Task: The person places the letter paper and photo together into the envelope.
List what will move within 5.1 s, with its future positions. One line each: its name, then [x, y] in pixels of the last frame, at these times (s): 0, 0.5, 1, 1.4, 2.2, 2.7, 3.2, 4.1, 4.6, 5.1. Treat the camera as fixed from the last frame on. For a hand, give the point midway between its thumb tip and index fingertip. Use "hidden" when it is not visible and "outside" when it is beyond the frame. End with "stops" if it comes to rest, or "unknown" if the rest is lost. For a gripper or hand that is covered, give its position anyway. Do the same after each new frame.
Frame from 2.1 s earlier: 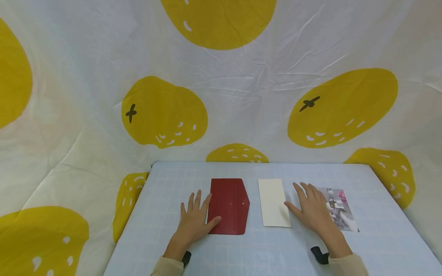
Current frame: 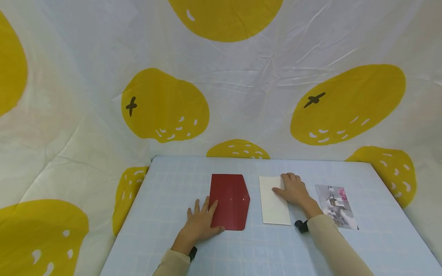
folded white letter paper: [274, 200] [274, 200] [275, 200] [276, 201] [276, 200] [275, 199] [270, 197] [256, 196] [250, 197] [248, 197]
right hand: [279, 183] [280, 181] [282, 180] [284, 179] [286, 178] [285, 176] [280, 174] [267, 174] [262, 175] [259, 176]

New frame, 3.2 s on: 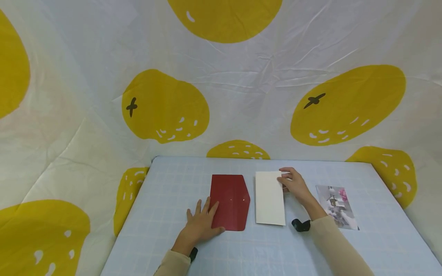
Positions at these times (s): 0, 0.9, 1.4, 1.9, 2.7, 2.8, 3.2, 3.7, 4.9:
folded white letter paper: [270, 198] [256, 196] [251, 197] [248, 198] [245, 199] [245, 200] [243, 201] stops
right hand: [280, 175] [267, 175] [262, 175] [260, 176] [255, 178] [255, 178] [252, 180] [249, 180] [250, 198]

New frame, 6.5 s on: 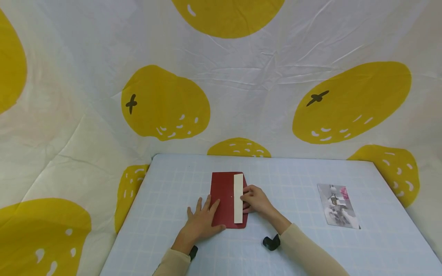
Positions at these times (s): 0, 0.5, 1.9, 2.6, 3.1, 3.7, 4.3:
right hand: [240, 196] [239, 197] [237, 202] [237, 208] stops

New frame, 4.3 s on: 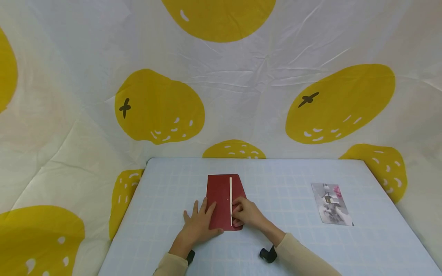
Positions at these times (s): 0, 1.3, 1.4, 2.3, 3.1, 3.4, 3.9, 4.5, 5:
gray and pink photo: [331, 204] [331, 204] [331, 204] [331, 204] [331, 204] [332, 204] [332, 204] [325, 203] [320, 202]
right hand: [232, 211] [278, 192] [282, 191] [326, 182] [336, 192] [340, 191] [344, 191] [339, 188] [333, 186]

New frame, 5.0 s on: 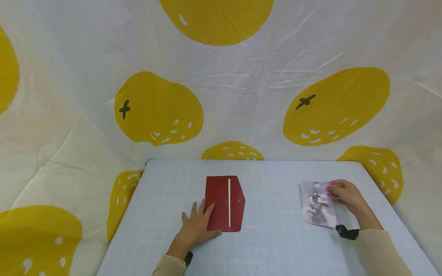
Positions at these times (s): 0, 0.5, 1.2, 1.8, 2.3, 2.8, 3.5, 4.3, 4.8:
gray and pink photo: [318, 203] [307, 200] [288, 196] [271, 194] [259, 195] [251, 196] [243, 200] [237, 202] [237, 203]
right hand: [331, 187] [320, 183] [299, 177] [282, 176] [270, 177] [262, 179] [254, 183] [245, 186] [246, 194]

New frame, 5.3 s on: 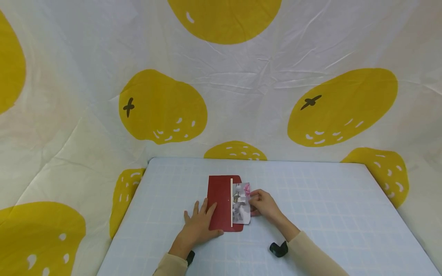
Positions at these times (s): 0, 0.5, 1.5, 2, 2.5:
right hand: [249, 200] [244, 199] [238, 199] [234, 199] [233, 199]

